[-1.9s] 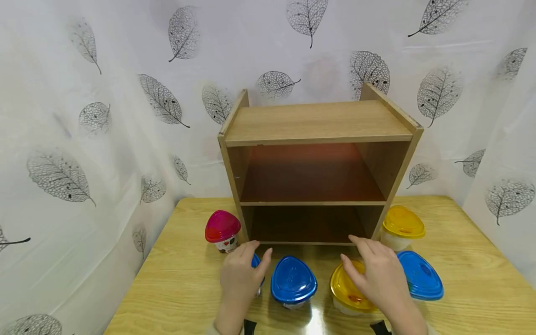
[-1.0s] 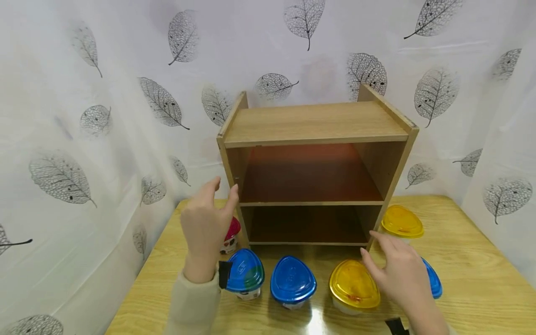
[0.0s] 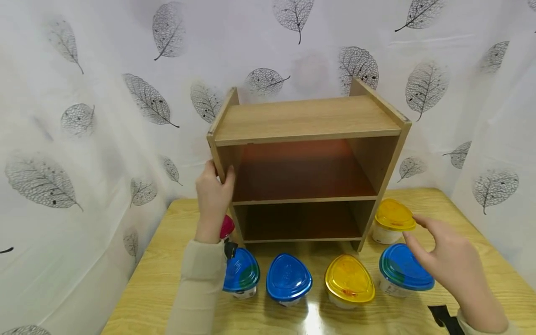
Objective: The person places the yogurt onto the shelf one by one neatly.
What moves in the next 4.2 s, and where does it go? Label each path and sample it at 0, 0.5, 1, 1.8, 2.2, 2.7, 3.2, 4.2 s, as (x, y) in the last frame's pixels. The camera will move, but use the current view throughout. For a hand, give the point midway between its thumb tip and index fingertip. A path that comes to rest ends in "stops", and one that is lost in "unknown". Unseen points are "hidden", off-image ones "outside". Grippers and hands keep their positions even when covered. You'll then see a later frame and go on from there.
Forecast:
right hand: (410, 226) (413, 200) (394, 199) (389, 217) (385, 210) (384, 201) (384, 211) (388, 214)

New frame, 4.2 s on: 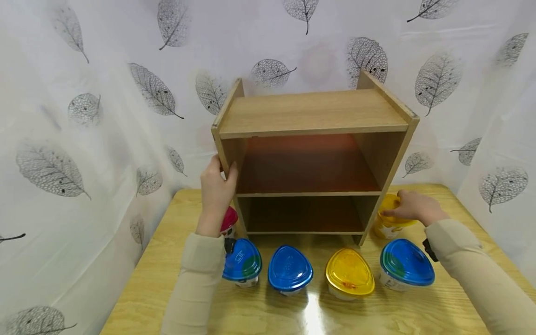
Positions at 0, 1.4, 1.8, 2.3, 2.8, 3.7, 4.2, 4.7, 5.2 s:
yogurt cup with yellow lid: (391, 217) (387, 215) (387, 215) (390, 213) (390, 213) (390, 214) (390, 214) (397, 213) (409, 206)
right hand: (391, 210) (393, 207) (393, 207) (405, 209) (401, 222) (388, 222) (388, 222) (396, 224) (408, 216)

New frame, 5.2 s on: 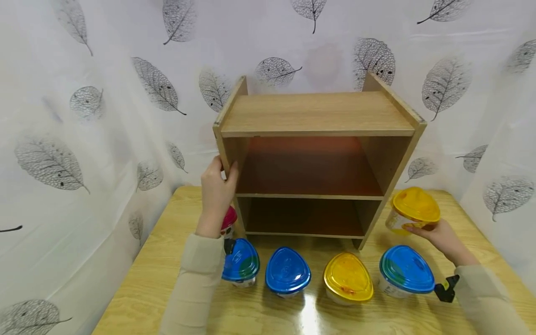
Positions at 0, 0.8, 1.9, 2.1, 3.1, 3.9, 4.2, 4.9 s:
yogurt cup with yellow lid: (412, 211) (434, 190) (481, 140) (496, 126) (481, 64) (353, 74) (326, 78) (277, 79)
right hand: (410, 221) (432, 200) (474, 149) (482, 135) (465, 75) (349, 88) (323, 90) (281, 92)

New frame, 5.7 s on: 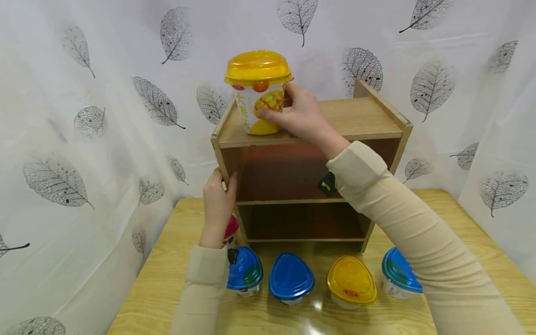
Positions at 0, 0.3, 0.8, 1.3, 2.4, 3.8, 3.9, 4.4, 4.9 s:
yogurt cup with blue lid: (401, 274) (401, 274) (401, 274) (401, 274) (401, 274) (400, 262) stops
right hand: (264, 103) (263, 103) (265, 100) (296, 100) (397, 237) (413, 254) (413, 255) (416, 253) (412, 256)

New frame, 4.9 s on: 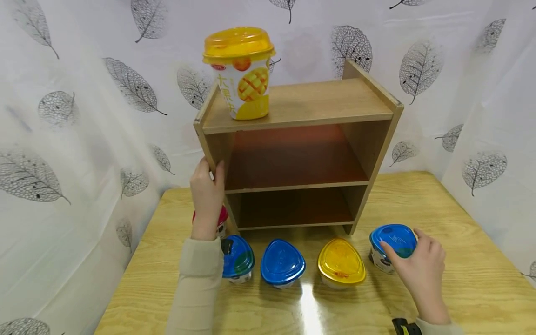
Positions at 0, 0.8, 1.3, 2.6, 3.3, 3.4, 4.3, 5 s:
right hand: (400, 238) (406, 236) (394, 238) (406, 237) (414, 237) (413, 236) (396, 251) (387, 249)

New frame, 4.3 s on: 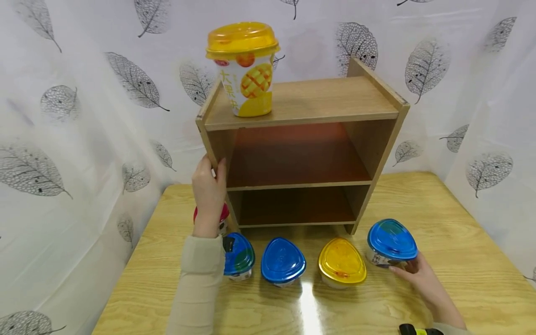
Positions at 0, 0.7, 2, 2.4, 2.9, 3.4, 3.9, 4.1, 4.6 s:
yogurt cup with blue lid: (390, 244) (389, 243) (473, 146) (496, 83) (448, 35) (372, 49) (361, 58) (358, 60) (357, 61)
right hand: (398, 252) (389, 250) (460, 151) (505, 88) (439, 42) (371, 58) (363, 68) (362, 70) (361, 72)

